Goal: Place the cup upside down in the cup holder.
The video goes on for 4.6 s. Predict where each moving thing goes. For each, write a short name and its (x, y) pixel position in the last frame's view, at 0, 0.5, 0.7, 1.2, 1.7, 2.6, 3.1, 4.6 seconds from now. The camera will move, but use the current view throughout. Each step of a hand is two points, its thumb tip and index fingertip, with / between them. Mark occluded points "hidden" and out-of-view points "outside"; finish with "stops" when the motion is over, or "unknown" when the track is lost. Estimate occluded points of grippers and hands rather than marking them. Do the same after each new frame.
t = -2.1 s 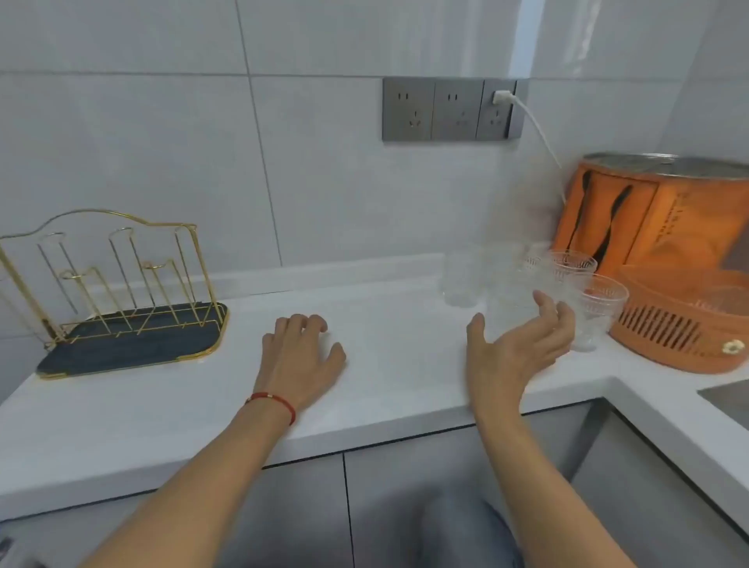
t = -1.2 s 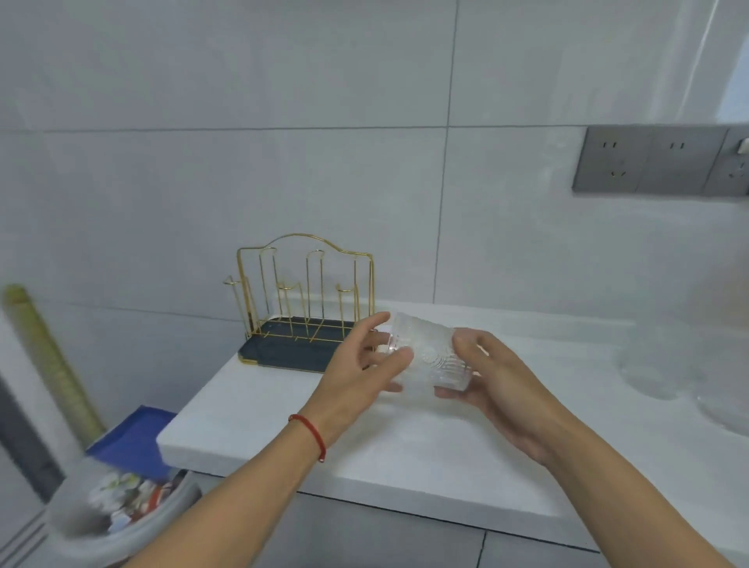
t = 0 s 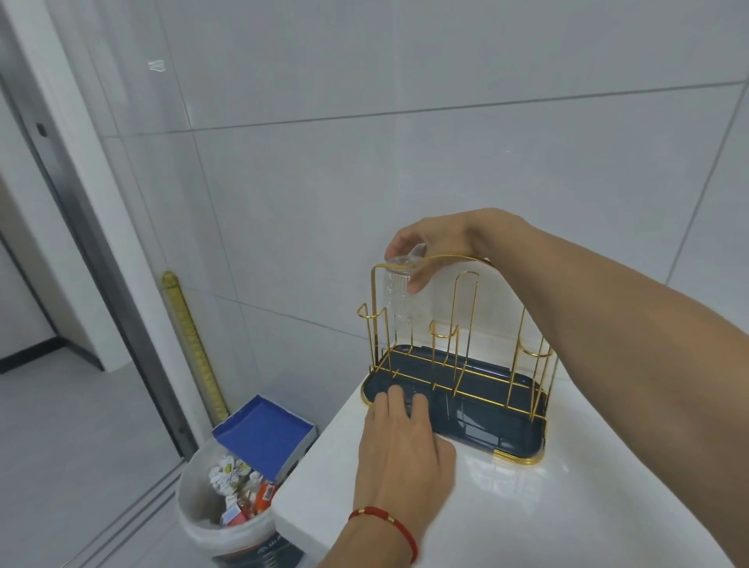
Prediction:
clear textured glass cup: outside outside outside outside outside (738, 492) (617, 197) (458, 303)
left hand: (436, 430)/(425, 405) (430, 430)/(422, 417) (439, 431)/(429, 420) (692, 520)/(695, 495) outside/(743, 514) outside/(713, 420) (517, 452)/(494, 434) (528, 467)/(527, 473)
right hand: (408, 291)/(388, 259) (463, 219)/(445, 210) (619, 256)/(589, 244) outside outside outside (639, 199)/(674, 163) outside/(712, 358)

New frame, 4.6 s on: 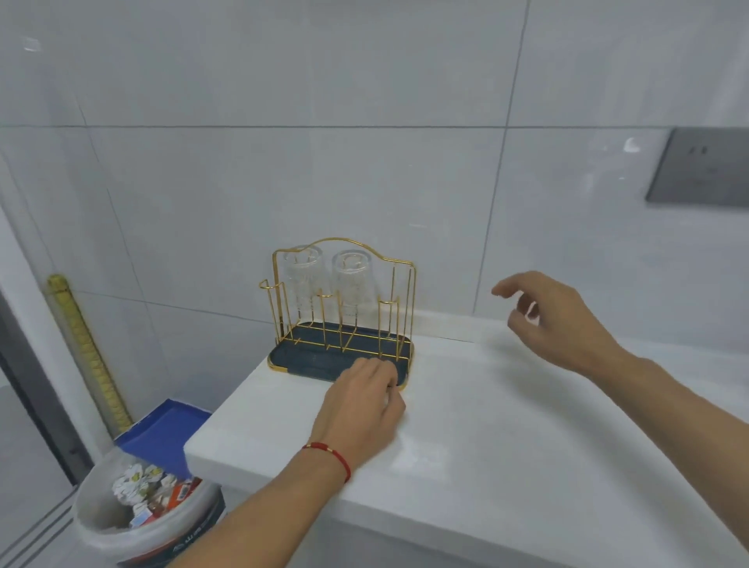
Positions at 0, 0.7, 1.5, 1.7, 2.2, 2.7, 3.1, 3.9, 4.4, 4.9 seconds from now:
clear textured glass cup: hidden outside (634, 460) (544, 412) (487, 284) (426, 244) (404, 277) (408, 286) stops
left hand: (391, 387)/(390, 391) (648, 454)/(591, 473) (683, 471)/(642, 397) (549, 397)/(525, 371) (393, 395)/(383, 365) (394, 397)/(387, 355) (390, 390)/(385, 355) (394, 400)/(394, 385) (596, 431)/(587, 404) (622, 447)/(600, 404)
right hand: (516, 318)/(496, 298) outside (613, 498)/(631, 405) (565, 439)/(573, 367) (518, 262)/(518, 241) (420, 230)/(429, 207) (409, 277)/(407, 246) (565, 369)/(539, 363) outside outside

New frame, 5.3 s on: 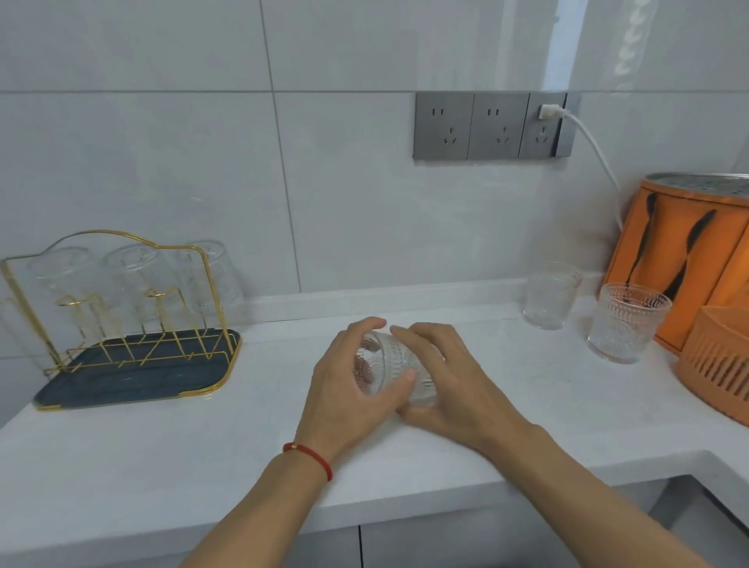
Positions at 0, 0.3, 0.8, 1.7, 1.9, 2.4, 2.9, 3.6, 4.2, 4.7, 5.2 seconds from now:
clear textured glass cup: (393, 368) (308, 365) (100, 305) (13, 337) (20, 336) stops
clear textured glass cup: (626, 322) (626, 322) (626, 322) (626, 322) (626, 322) (626, 322) (626, 322) (625, 316) (446, 352) (314, 370) (140, 268)
left hand: (411, 374)/(386, 316) (308, 359)/(295, 308) (158, 408)/(145, 382) (156, 411)/(149, 396) (155, 410)/(149, 395) (156, 414)/(151, 393) (395, 376)/(393, 341) (479, 379)/(480, 346) (450, 346)/(425, 312) (259, 359)/(265, 326) (181, 409)/(185, 387)
right hand: (392, 398)/(394, 326) (337, 350)/(326, 349) (134, 304)/(160, 238) outside/(2, 290) outside/(2, 287) (89, 317)/(63, 301) (450, 349)/(437, 333) (586, 323)/(661, 320) (435, 379)/(460, 300) (338, 349)/(324, 355) (150, 244)/(158, 204)

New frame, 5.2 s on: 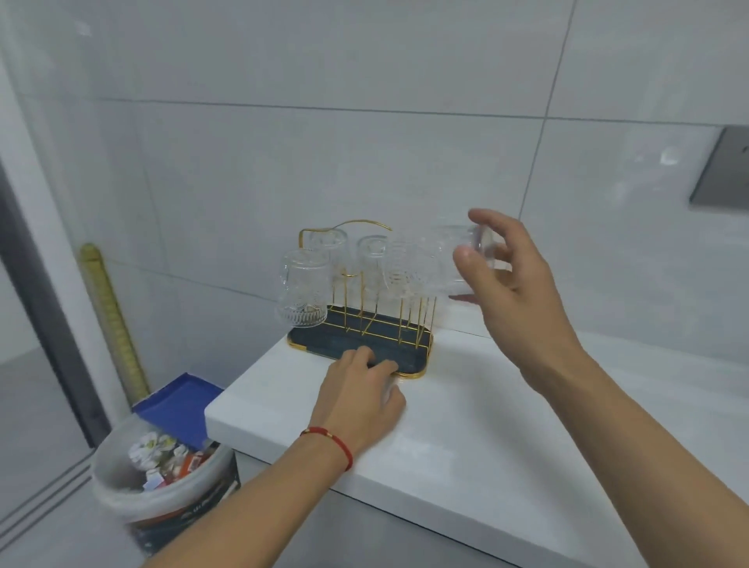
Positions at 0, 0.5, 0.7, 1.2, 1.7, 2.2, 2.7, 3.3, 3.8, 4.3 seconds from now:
clear textured glass cup: (439, 262) (351, 285) (349, 301) stops
clear textured glass cup: outside outside outside outside outside outside (605, 385) (523, 330) (424, 277) (403, 311)
left hand: (395, 384)/(396, 366) (388, 384)/(393, 370) (388, 385)/(391, 370) (412, 398)/(422, 379) (627, 414)/(621, 381) (629, 412)/(618, 375) (618, 368)/(587, 337) (439, 394)/(435, 370) (436, 398)/(437, 384) (432, 401)/(435, 383)
right hand: (460, 245)/(466, 212) (341, 258)/(345, 230) (333, 270)/(336, 250) (461, 311)/(446, 296) outside outside (592, 413)/(620, 342) (530, 333)/(554, 287) (407, 262)/(439, 229) (388, 285)/(414, 261)

